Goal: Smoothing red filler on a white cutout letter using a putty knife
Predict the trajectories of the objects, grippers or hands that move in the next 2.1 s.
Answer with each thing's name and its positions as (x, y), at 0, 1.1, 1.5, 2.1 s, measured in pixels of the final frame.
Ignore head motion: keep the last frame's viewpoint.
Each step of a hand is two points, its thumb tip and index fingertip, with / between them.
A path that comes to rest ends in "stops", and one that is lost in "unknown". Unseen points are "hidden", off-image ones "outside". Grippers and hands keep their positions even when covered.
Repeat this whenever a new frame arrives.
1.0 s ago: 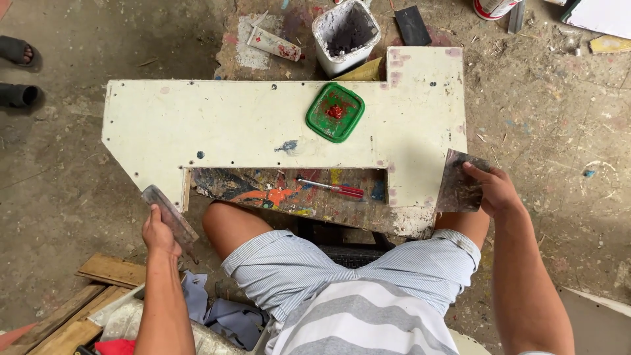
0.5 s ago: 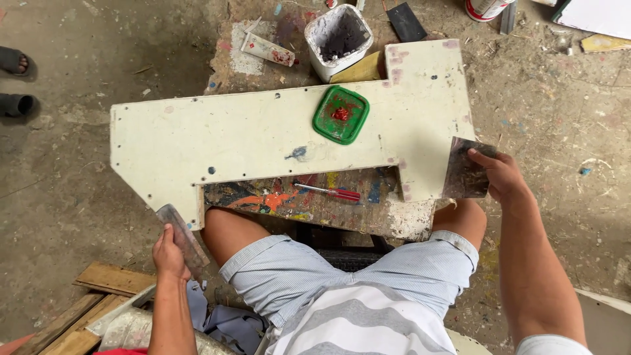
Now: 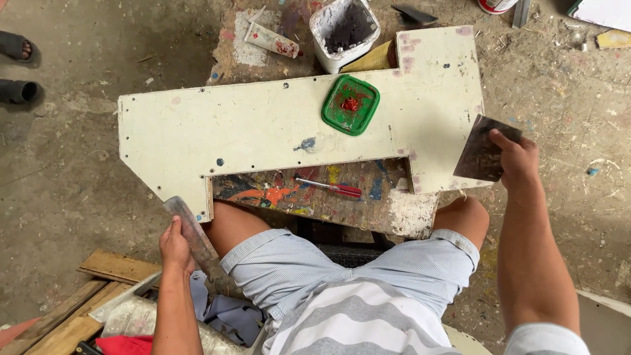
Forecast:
white cutout letter: (306, 121) (303, 122) (303, 122) (327, 119)
green plastic lid with red filler: (350, 105) (356, 108) (402, 122) (424, 114)
narrow metal putty scraper: (191, 231) (203, 151) (162, 168) (200, 196)
wide dark metal putty scraper: (486, 149) (383, 166) (444, 167) (503, 146)
left hand: (174, 217)/(185, 217) (187, 146)/(195, 155) (140, 156)/(159, 166) (177, 181)/(187, 200)
right hand: (488, 134)/(489, 134) (366, 167)/(369, 158) (430, 153)/(428, 134) (498, 129)/(502, 131)

